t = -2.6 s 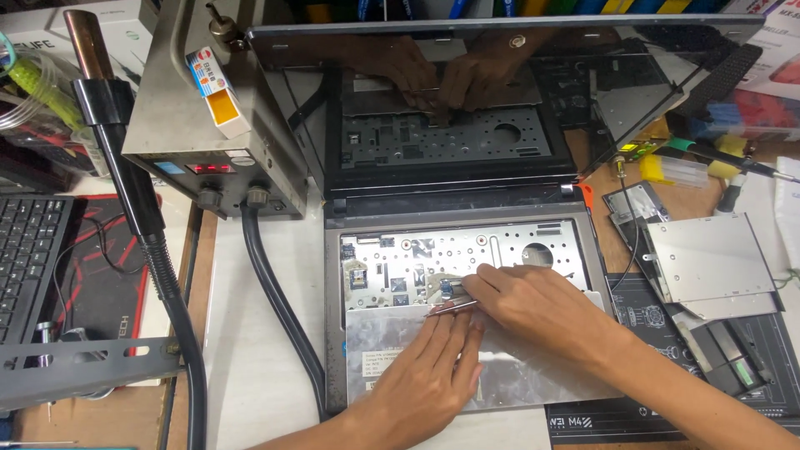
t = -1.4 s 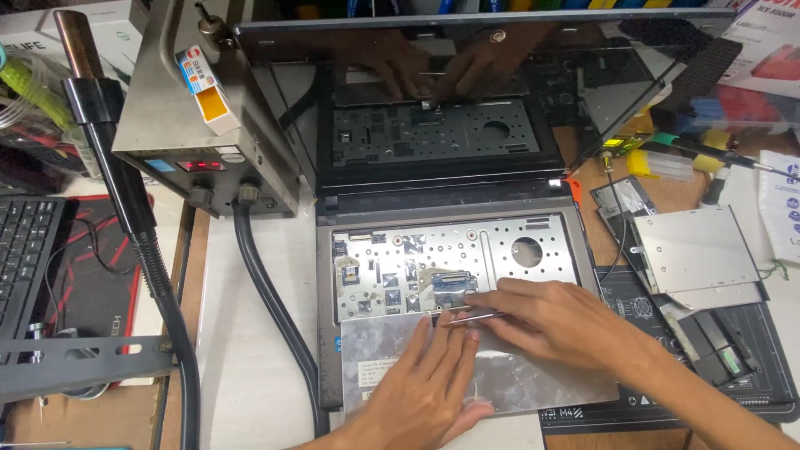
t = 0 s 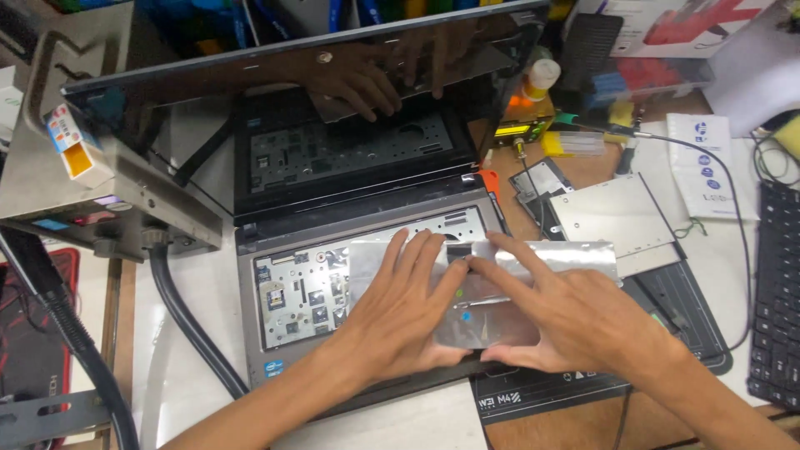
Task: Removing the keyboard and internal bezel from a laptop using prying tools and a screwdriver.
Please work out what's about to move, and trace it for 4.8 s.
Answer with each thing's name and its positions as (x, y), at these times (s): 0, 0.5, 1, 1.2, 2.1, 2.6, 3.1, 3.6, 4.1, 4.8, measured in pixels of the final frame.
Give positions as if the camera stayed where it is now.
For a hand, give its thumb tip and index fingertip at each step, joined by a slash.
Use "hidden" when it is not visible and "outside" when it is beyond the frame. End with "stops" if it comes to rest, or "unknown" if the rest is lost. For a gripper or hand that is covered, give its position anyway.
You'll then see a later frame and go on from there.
silver-backed laptop keyboard: (481, 294) (654, 255) (660, 224) (646, 218) (611, 216) stops
metal tweezers: (488, 301) (681, 258) (693, 215) (685, 211) (471, 222) (481, 221) stops
black screwdriver with blue cap: hidden hidden hidden hidden hidden (527, 236) (523, 241) (509, 221) (524, 206) (605, 231)
left hand: (463, 360)/(461, 264) (563, 284)/(578, 240) (565, 228)/(578, 198) (545, 223)/(553, 205) (306, 257)/(317, 246) (267, 245)/(286, 237) (290, 253)/(303, 245) (383, 290)/(382, 291) (372, 329)/(394, 303) (380, 321)/(400, 326)
right hand: (482, 363)/(477, 259) (621, 310)/(641, 223) (623, 264)/(650, 186) (624, 244)/(656, 178) (516, 231)/(519, 223) (509, 233)/(516, 222) (505, 238)/(512, 225) (507, 235)/(515, 238) (522, 221)/(529, 219) (610, 225)/(636, 220)

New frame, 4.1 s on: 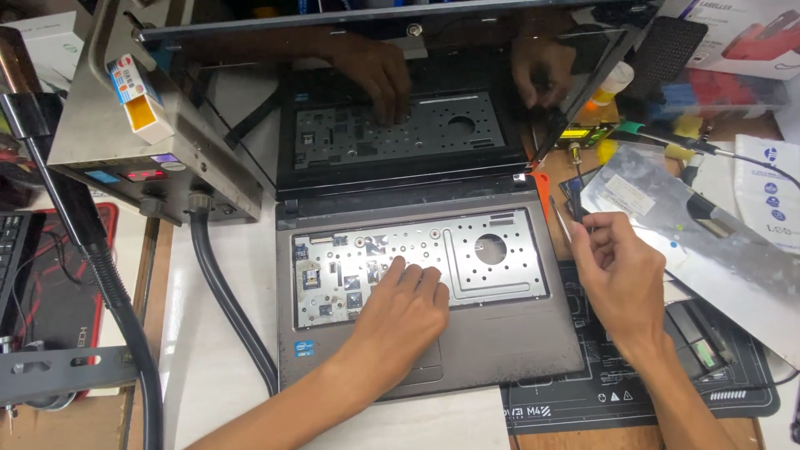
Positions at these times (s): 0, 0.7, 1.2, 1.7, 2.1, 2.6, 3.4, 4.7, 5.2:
black screwdriver with blue cap: (579, 215) (678, 252) (544, 263) (535, 266) (534, 280) (525, 266) (538, 258) (412, 209) (404, 214)
left hand: (401, 324)/(426, 300) (411, 316)/(431, 324) (382, 264)/(385, 262) (418, 316)/(424, 301) (421, 313)/(422, 300) (420, 322)/(430, 297) (403, 300)/(415, 282) (302, 295)/(304, 294) (306, 284)/(308, 282)
right hand: (575, 231)/(581, 229) (686, 247)/(716, 245) (568, 253)/(582, 240) (556, 261)/(570, 251) (553, 274)/(574, 267) (546, 256)/(558, 248) (567, 248)/(579, 243) (429, 197)/(445, 190) (423, 201)/(438, 192)

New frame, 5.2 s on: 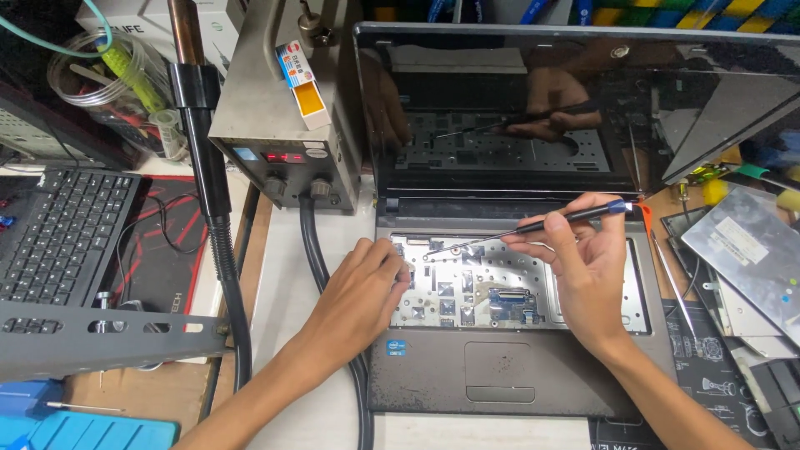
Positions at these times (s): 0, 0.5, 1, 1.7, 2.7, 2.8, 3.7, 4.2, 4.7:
black screwdriver with blue cap: (528, 230) (513, 238) (505, 249) (500, 254) (500, 263) (497, 263) (572, 248) (689, 263) (682, 261)
left hand: (401, 284)/(403, 282) (365, 290)/(400, 288) (406, 287)/(403, 278) (401, 273)/(399, 281) (403, 271)/(401, 278) (404, 271)/(401, 278) (410, 276)/(414, 270) (551, 311)/(541, 300) (597, 318)/(589, 285)
right hand: (554, 220)/(568, 213) (532, 228)/(545, 221) (520, 243)/(537, 230) (515, 246)/(533, 234) (524, 258)/(535, 254) (524, 258)/(533, 255) (595, 217)/(592, 226) (664, 256)/(677, 281) (634, 272)/(665, 281)

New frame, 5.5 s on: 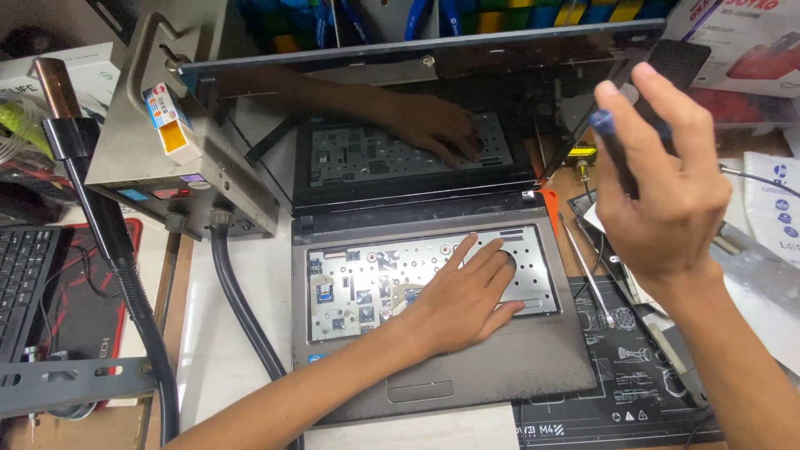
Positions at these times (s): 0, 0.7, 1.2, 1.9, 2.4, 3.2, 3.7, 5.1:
black screwdriver with blue cap: (621, 165) (529, 86) (582, 196) (602, 260) (615, 263) (621, 292) (621, 309) (627, 309)
gray laptop palmrest bezel: (438, 319) (438, 319) (438, 319) (441, 315) (446, 311) (448, 309) (442, 307) (453, 302)
left hand: (523, 307)/(506, 278) (521, 304)/(499, 283) (529, 305)/(503, 273) (532, 297)/(509, 269) (534, 295)/(511, 270) (533, 291)/(515, 264) (528, 292)/(511, 267) outside/(513, 429)
right hand: (609, 122)/(604, 91) (539, 78)/(520, 31) (551, 189)/(552, 177) (557, 252)/(547, 216) (575, 260)/(574, 211) (593, 242)/(561, 257) (589, 264)/(575, 296) (592, 309)/(600, 263)

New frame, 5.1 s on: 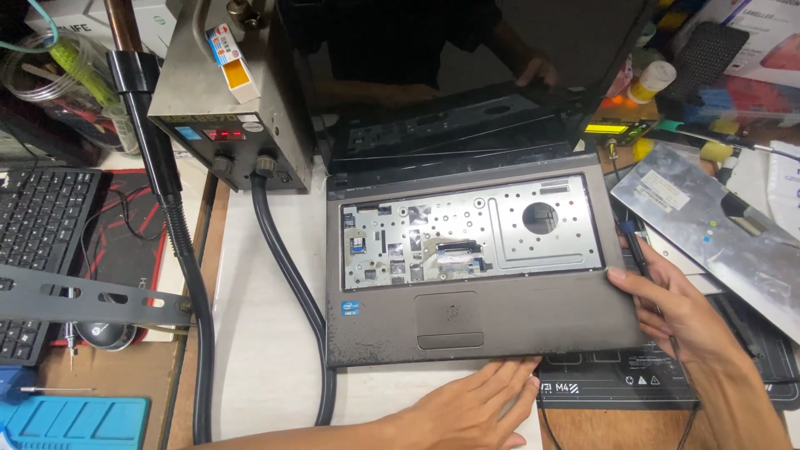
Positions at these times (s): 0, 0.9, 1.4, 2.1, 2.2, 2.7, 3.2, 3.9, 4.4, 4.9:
silver-backed laptop keyboard: (715, 231) (715, 231) (715, 231) (715, 231) (715, 231) (734, 240) (722, 230) (656, 261) (477, 265) (476, 263)
black screwdriver with blue cap: (649, 278) (657, 268) (665, 274) (673, 276) (676, 276) (775, 250) (756, 242) (713, 246) (494, 251) (566, 227)
gray laptop palmrest bezel: (478, 265) (484, 262) (489, 261) (484, 279) (489, 279) (500, 280) (499, 286) (464, 304) (467, 305) (469, 298)
left hand: (531, 442)/(532, 382) (498, 400)/(499, 380) (329, 250)/(312, 209) (358, 239)/(347, 229) (366, 236)/(357, 226) (392, 232)/(375, 221) (384, 232)/(392, 218) (345, 247)/(338, 237) (348, 245)/(341, 235) (368, 264)/(338, 236)
right hand: (616, 275)/(624, 235) (627, 266)/(615, 239) (643, 271)/(631, 248) (656, 276)/(634, 282) (656, 277)/(640, 292) (708, 264)/(751, 240) (698, 275)/(738, 215) (665, 311)/(663, 221) (481, 320)/(472, 237) (527, 266)/(540, 196)

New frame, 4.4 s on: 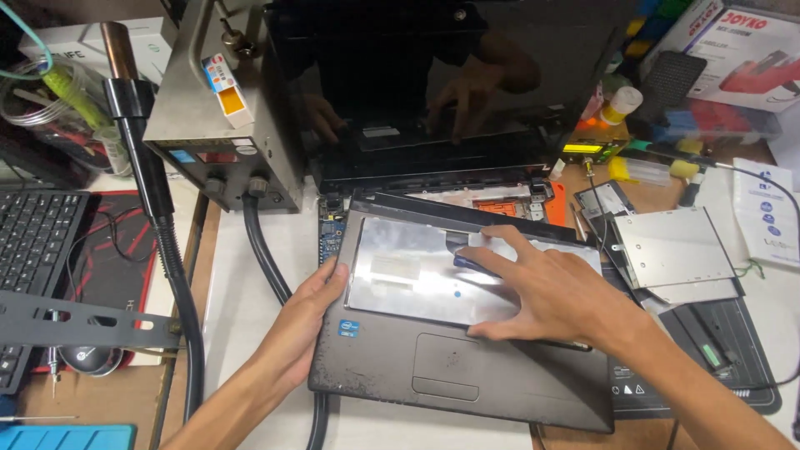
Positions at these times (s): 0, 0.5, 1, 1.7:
silver-backed laptop keyboard: (469, 283) (453, 278) (448, 280) (351, 352)
black screwdriver with blue cap: (485, 269) (553, 245) (649, 281) (541, 250)
gray laptop palmrest bezel: (460, 323) (458, 315) (455, 315) (402, 383)
left hand: (344, 266)/(335, 256) (363, 285)/(332, 256) (332, 292)/(300, 266) (239, 421)/(247, 372)
right hand: (475, 337)/(464, 256) (517, 283)/(527, 215) (606, 272)/(613, 281) (512, 263)/(523, 273)

